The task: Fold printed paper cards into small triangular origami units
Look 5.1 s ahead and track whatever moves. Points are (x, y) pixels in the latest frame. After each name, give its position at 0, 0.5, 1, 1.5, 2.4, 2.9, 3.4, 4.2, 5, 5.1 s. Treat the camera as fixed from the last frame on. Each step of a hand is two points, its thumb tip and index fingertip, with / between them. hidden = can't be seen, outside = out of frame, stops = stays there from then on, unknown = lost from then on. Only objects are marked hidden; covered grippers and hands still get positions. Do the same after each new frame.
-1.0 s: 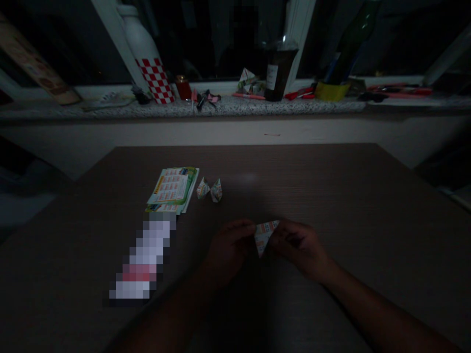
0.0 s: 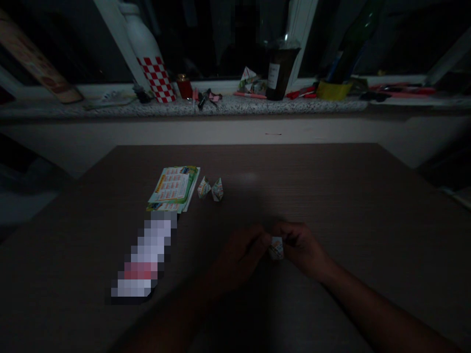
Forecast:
folded printed paper card: (276, 248) (269, 242) (269, 243) (267, 253) (266, 249) (263, 247) (264, 244) (269, 237) (270, 241) (271, 242)
left hand: (269, 235)/(266, 256) (264, 230)/(264, 251) (266, 233)/(264, 255) (271, 231)/(265, 260) (270, 227)/(265, 257) (266, 224)/(261, 253) (268, 225)/(262, 251) (266, 231)/(263, 254) stops
right hand: (266, 245)/(274, 252) (277, 246)/(269, 260) (272, 243)/(278, 265) (269, 248)/(278, 271) (270, 249)/(280, 275) (269, 246)/(276, 268) (269, 243)/(278, 265) (275, 237)/(275, 258) (273, 240)/(280, 266) (275, 237)/(283, 266)

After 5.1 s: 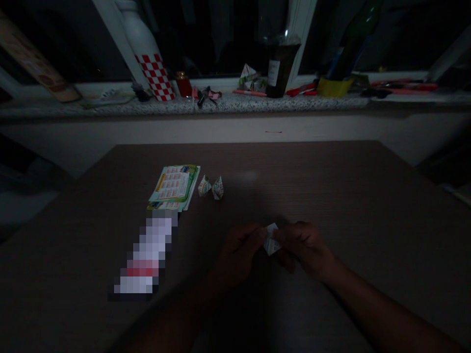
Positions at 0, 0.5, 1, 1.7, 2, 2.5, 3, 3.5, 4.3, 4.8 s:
folded printed paper card: (272, 239) (267, 243) (269, 228) (268, 241) (268, 243) (273, 227) (286, 230) (282, 240) (271, 236) (275, 242)
left hand: (266, 230)/(260, 249) (267, 226)/(266, 243) (265, 228)/(265, 220) (266, 233)/(267, 238) (264, 232)/(264, 238) (254, 227)/(254, 233) (277, 255)/(279, 257) (280, 239)/(275, 247) (268, 232)/(266, 246) (273, 236)/(269, 251)
right hand: (276, 234)/(284, 263) (273, 235)/(277, 262) (274, 227)/(277, 248) (269, 237)/(270, 244) (270, 235)/(270, 245) (284, 214)/(282, 219) (292, 206)/(290, 213) (282, 216)/(280, 219) (276, 232)/(281, 256) (278, 228)/(282, 255)

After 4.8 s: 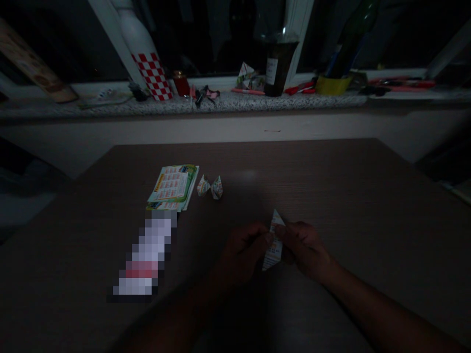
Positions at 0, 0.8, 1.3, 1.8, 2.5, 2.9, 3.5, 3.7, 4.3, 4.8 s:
folded printed paper card: (274, 241) (271, 249) (257, 234) (265, 229) (264, 233) (265, 232) (271, 232) (271, 232) (270, 235) (269, 236)
left hand: (272, 235)/(267, 250) (271, 242)/(264, 254) (260, 228)/(256, 242) (258, 229)/(259, 224) (264, 236)/(263, 237) (263, 234)/(264, 240) (267, 234)/(267, 238) (267, 233)/(265, 235) (264, 238)/(265, 239) (262, 239)/(264, 238)
right hand: (276, 227)/(281, 254) (276, 229)/(279, 251) (275, 233)/(272, 212) (276, 233)/(270, 233) (273, 236)/(265, 235) (271, 237)/(264, 237) (270, 234)/(268, 237) (270, 234)/(265, 235) (271, 240)/(266, 237) (273, 240)/(270, 238)

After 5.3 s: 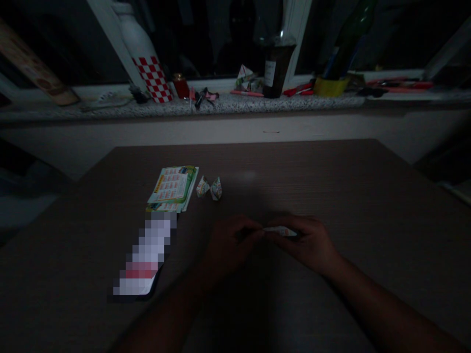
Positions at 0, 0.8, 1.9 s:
folded printed paper card: (274, 230) (273, 226) (270, 220)
left hand: (262, 233)/(263, 234) (262, 225)/(261, 230) (265, 235)/(259, 211)
right hand: (269, 237)/(266, 229) (275, 222)/(267, 217) (280, 217)/(269, 213)

